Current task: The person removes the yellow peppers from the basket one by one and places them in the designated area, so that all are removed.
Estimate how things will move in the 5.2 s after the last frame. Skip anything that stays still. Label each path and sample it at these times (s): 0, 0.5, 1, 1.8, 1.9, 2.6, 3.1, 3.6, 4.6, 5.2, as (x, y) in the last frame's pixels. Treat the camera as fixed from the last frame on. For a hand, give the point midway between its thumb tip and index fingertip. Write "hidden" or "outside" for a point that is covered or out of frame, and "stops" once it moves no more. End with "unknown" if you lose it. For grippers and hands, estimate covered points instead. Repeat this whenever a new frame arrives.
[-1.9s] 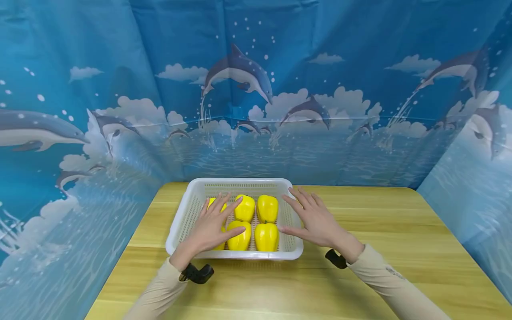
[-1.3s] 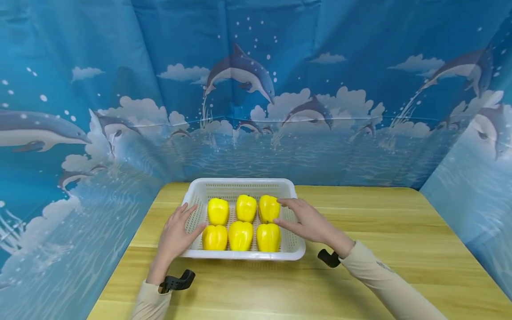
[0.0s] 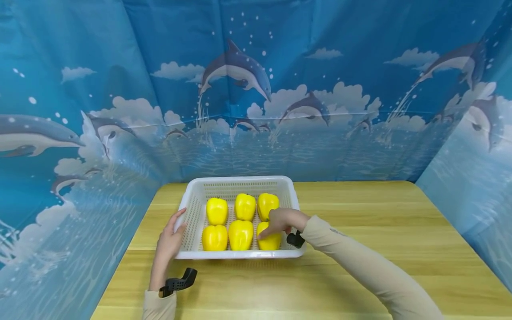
yellow bell pepper: (269, 236) (268, 236) (267, 235) (266, 233) (266, 231) (268, 220) (277, 205) (289, 194) (310, 189) (310, 195)
right hand: (274, 234) (271, 233) (270, 232) (270, 224) (270, 222) (273, 213) (280, 198) (296, 185) (320, 182) (319, 189)

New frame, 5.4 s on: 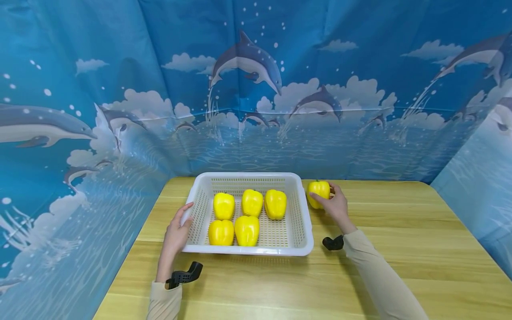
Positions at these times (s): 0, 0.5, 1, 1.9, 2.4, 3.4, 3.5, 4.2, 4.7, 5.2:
right hand: (328, 188) (328, 190) (328, 190) (328, 190) (331, 190) (313, 176) (307, 178) (282, 185) (276, 194) (280, 196)

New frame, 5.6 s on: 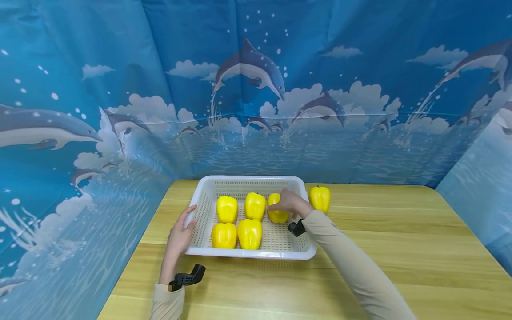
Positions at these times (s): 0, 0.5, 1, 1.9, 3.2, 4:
yellow bell pepper: (278, 208) (277, 209) (276, 209) (276, 206) (279, 191) (307, 185)
right hand: (284, 200) (284, 199) (284, 198) (283, 198) (287, 184) (314, 177)

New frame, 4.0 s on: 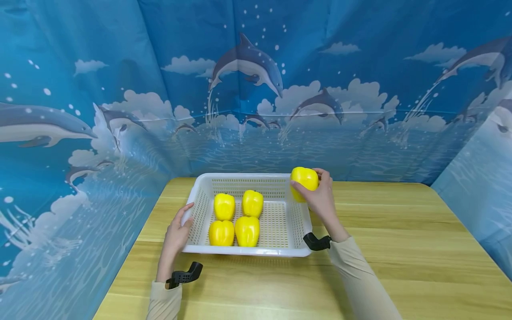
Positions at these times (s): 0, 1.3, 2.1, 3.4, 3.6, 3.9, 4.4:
yellow bell pepper: (304, 183) (343, 189) (342, 197) stops
right hand: (311, 176) (354, 182) (353, 191) (354, 192) (354, 193) (355, 192) (349, 180)

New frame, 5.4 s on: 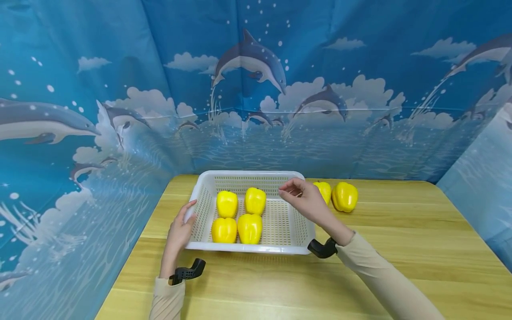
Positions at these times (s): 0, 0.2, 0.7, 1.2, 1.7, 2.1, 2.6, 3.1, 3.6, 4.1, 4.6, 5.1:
yellow bell pepper: (250, 228) (250, 228) (250, 228) (250, 228) (249, 229) (249, 230) (249, 230) (247, 225) (252, 212) (255, 203) (267, 191) (287, 185)
right hand: (287, 193) (276, 200) (264, 217) (263, 224) (258, 226) (256, 228) (257, 228) (256, 219) (258, 205) (262, 197) (275, 184) (297, 178)

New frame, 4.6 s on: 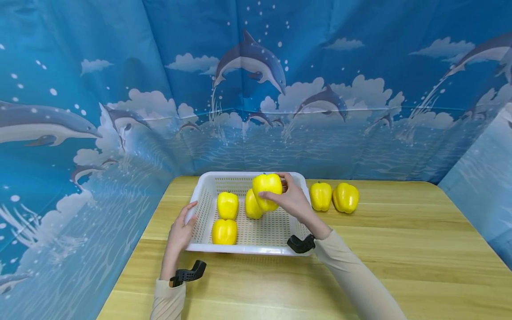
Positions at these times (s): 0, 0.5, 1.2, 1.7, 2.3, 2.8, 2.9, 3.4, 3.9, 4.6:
yellow bell pepper: (267, 191) (287, 185) (334, 181) (360, 184) (374, 188) (376, 193) (376, 195) (373, 198) stops
right hand: (276, 184) (298, 179) (345, 174) (371, 179) (386, 184) (388, 190) (388, 191) (386, 196) stops

